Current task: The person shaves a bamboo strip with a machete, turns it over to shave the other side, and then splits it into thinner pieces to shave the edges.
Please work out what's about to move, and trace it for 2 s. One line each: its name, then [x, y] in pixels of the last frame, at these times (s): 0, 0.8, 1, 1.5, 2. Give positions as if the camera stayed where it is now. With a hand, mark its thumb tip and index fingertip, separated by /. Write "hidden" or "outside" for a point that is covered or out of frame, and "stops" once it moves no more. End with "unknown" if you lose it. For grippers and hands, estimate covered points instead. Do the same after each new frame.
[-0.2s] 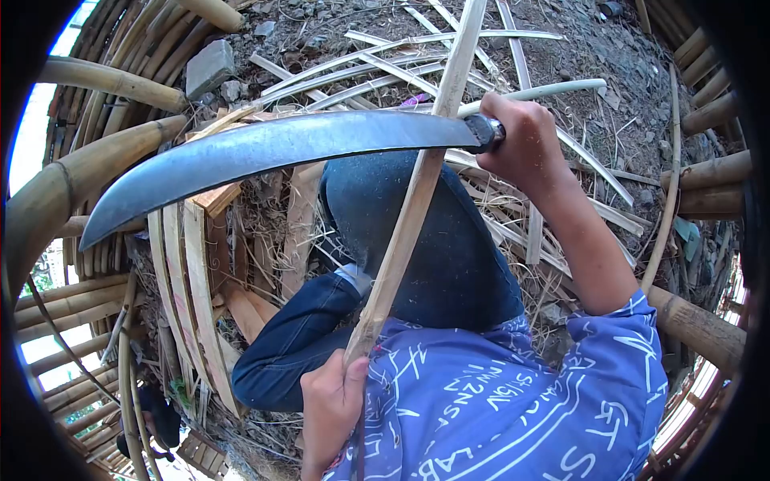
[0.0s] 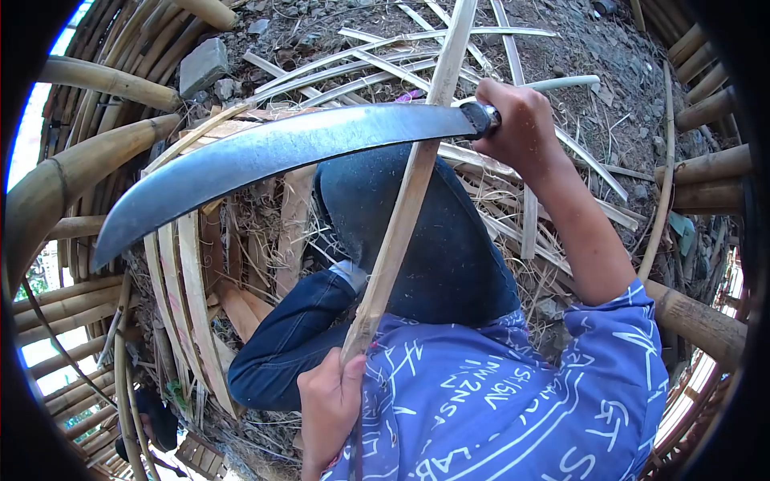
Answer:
curved steel machete: [307, 136] [520, 8] outside [477, 14] [314, 59]
long flat bamboo strip: [415, 183] [413, 159] [393, 140] [375, 128] [378, 134]
left hand: [360, 352]/[352, 371] [330, 409]/[336, 422] [308, 409]/[316, 420] [309, 390]/[314, 407] [319, 400]/[317, 405]
right hand: [476, 125]/[485, 100] [532, 38]/[539, 38] [525, 56]/[529, 65] [500, 111]/[503, 108] [478, 75]/[484, 64]

